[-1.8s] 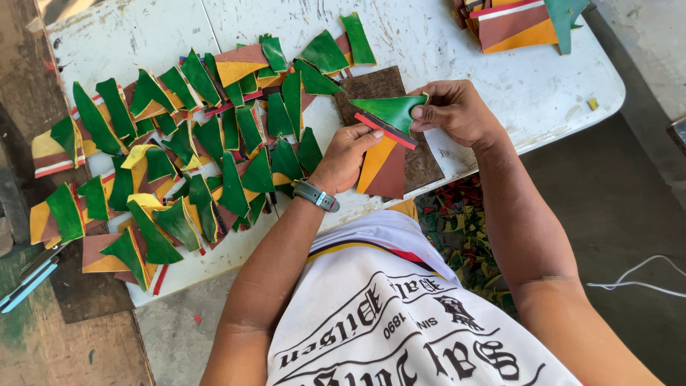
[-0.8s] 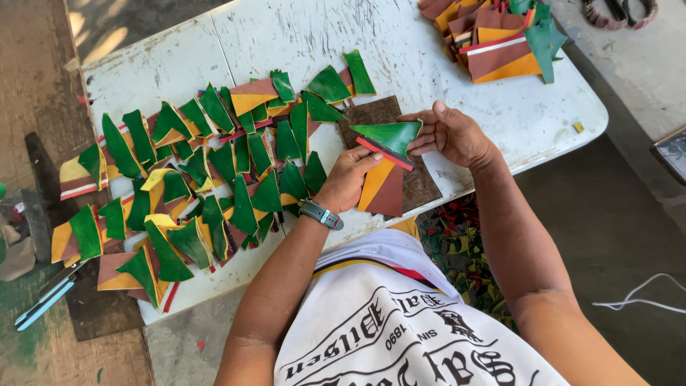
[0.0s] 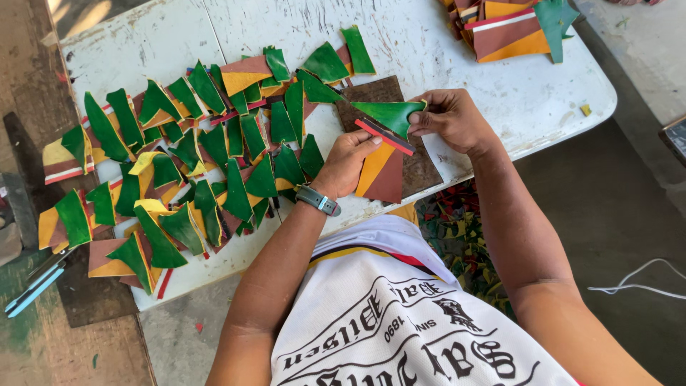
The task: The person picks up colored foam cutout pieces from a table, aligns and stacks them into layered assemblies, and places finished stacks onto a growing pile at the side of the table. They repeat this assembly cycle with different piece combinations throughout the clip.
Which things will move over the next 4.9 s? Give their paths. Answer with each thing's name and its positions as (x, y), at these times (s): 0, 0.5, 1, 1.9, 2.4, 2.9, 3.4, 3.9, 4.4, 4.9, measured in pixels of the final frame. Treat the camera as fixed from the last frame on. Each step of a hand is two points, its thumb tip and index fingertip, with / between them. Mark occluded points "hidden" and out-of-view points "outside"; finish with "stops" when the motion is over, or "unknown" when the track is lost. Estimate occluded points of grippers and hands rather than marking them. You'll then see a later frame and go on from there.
left hand: (384, 134)/(396, 133) (386, 132)/(399, 127) (386, 132)/(398, 125) (385, 130)/(397, 128) (386, 135)/(398, 129) (385, 133)/(396, 130) (386, 133)/(397, 129) (395, 133)/(402, 133) (398, 138)/(394, 134) (393, 138)/(381, 141)
right hand: (404, 112)/(398, 102) (404, 110)/(396, 102) (453, 61)/(397, 93) (401, 121)/(396, 117) (407, 105)/(401, 117) (400, 114)/(397, 119) (426, 79)/(404, 103) (414, 126)/(402, 112) (418, 131)/(415, 122) (411, 134)/(411, 124)

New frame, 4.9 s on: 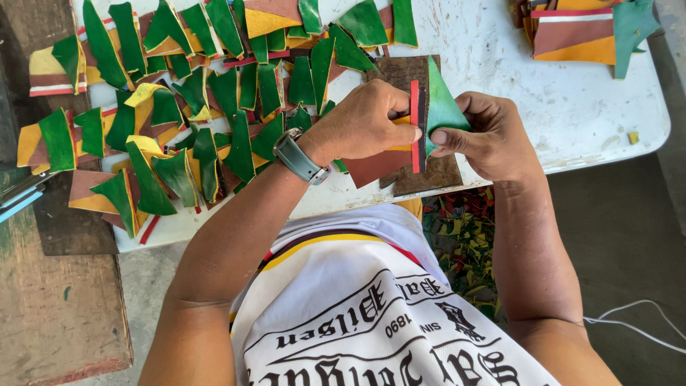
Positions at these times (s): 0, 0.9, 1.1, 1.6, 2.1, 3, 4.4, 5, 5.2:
orange-brown cutout with red strip and green tip: (413, 135) (411, 146) (413, 148) (415, 149) (407, 140) (401, 88) (380, 95) (380, 92) (375, 104)
left hand: (416, 134)/(401, 133) (420, 124)/(407, 124) (426, 123)/(417, 123) (428, 116)/(417, 118) (413, 115)/(409, 107) (391, 107)/(386, 91) (374, 129)/(375, 119) (375, 125)/(372, 108) (385, 136)/(377, 114)
right hand: (436, 133)/(439, 122) (437, 135)/(442, 117) (441, 133)/(446, 119) (451, 107)/(446, 102) (427, 122)/(429, 109) (442, 97)/(437, 87) (390, 134)/(400, 91) (387, 126)/(394, 98) (382, 126)/(393, 98)

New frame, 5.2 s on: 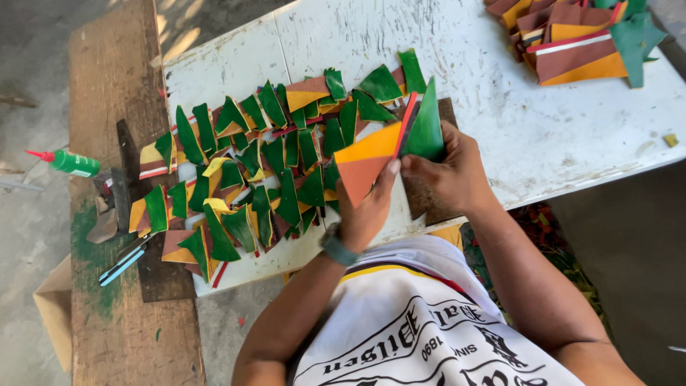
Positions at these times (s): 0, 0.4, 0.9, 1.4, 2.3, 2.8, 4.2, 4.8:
orange-brown cutout with red strip and green tip: (394, 142) (413, 174) (423, 173) (414, 184) (427, 172) (424, 172) (415, 165) (418, 168)
left hand: (407, 166)/(397, 149) (409, 173)/(418, 157) (424, 158)/(415, 159) (423, 170)/(416, 160) (439, 148)/(430, 140) (422, 188)/(425, 164) (417, 194)/(416, 171) (416, 198)/(417, 177)
right hand: (404, 159)/(410, 135) (432, 180)/(424, 149) (447, 154)/(442, 154) (446, 162)/(444, 158) (463, 142)/(466, 121) (436, 162)/(433, 159) (425, 190)/(424, 167) (421, 173)/(422, 148)

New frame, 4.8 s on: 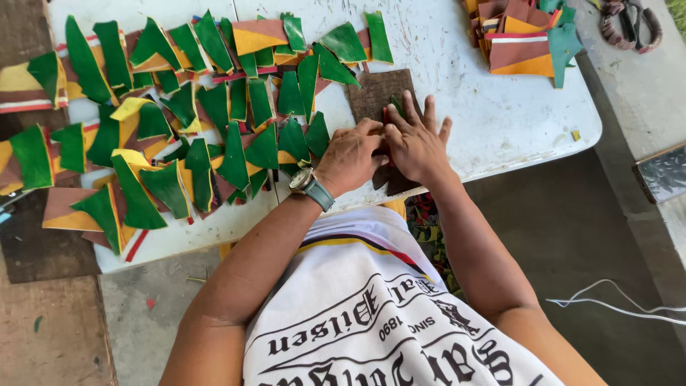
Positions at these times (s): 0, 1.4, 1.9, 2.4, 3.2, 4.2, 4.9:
orange-brown cutout with red strip and green tip: (388, 131) (387, 142) (389, 127) (413, 162) (435, 125) (540, 55) (519, 21)
dark brown rectangular pad: (387, 123) (387, 123) (377, 94) (416, 110) (422, 124) stops
left hand: (384, 161)/(386, 140) (387, 161)/(389, 144) (385, 133)/(376, 118) (408, 161)/(409, 153) (427, 124)/(428, 114) (397, 109)/(388, 81) (362, 149)/(354, 137)
right hand: (392, 135)/(392, 112) (392, 118)/(394, 91) (437, 128)/(454, 98) (466, 129)/(472, 111) (493, 108)/(502, 79) (557, 59)/(596, 23) (510, 27)/outside

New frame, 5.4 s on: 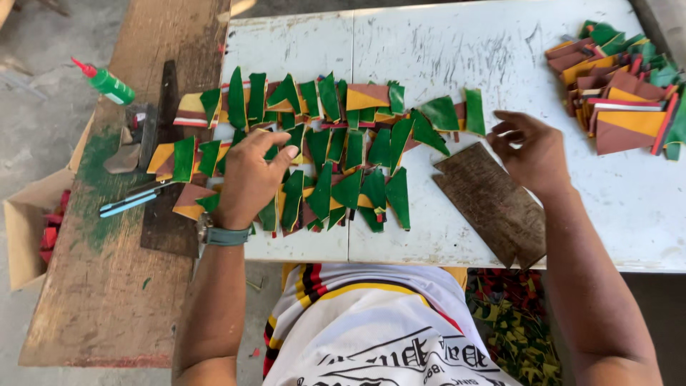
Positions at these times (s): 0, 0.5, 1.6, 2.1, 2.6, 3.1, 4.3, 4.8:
yellow cutout with red-white stripes and green tip: (198, 109) (198, 109) (192, 92) (221, 67) (443, 165) (431, 215) (444, 239) (438, 241)
left hand: (295, 150)/(287, 138) (260, 178)/(254, 169) (176, 74)/(173, 69) (177, 68)/(189, 62) (405, 148)/(422, 142) (451, 182)/(450, 153) (459, 235)/(466, 226) (457, 230)/(467, 224)
right hand: (489, 138)/(496, 115) (408, 177)/(409, 167) (406, 177)/(408, 169) (414, 169)/(419, 155) (514, 181)/(517, 163) (486, 189)/(464, 181) (499, 209)/(494, 191) (485, 212)/(485, 204)

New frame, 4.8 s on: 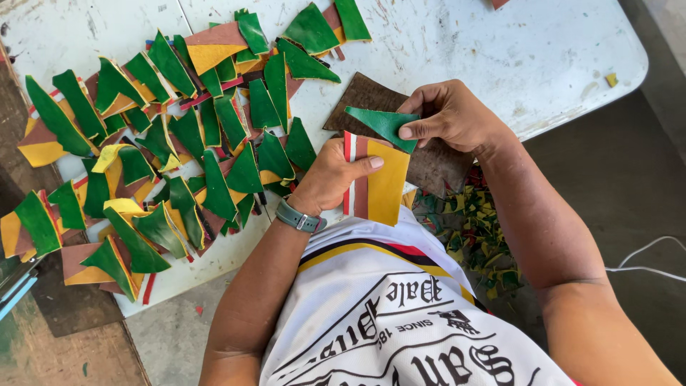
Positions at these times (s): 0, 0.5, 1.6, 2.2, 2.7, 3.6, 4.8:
yellow cutout with red-white stripes and green tip: (377, 172) (378, 174) (368, 161) (353, 82) (332, 55) (322, 79) (349, 144)
left hand: (379, 163)/(388, 151) (380, 163)/(387, 152) (376, 155)/(373, 149) (293, 141)/(358, 55) (323, 105)/(332, 77) (360, 118)/(341, 97) (366, 133)/(360, 125)
right hand: (402, 131)/(400, 120) (401, 135)/(397, 121) (411, 149)/(406, 129) (406, 95)/(409, 71) (385, 86)/(385, 75) (366, 113)/(365, 101) (395, 129)/(393, 122)

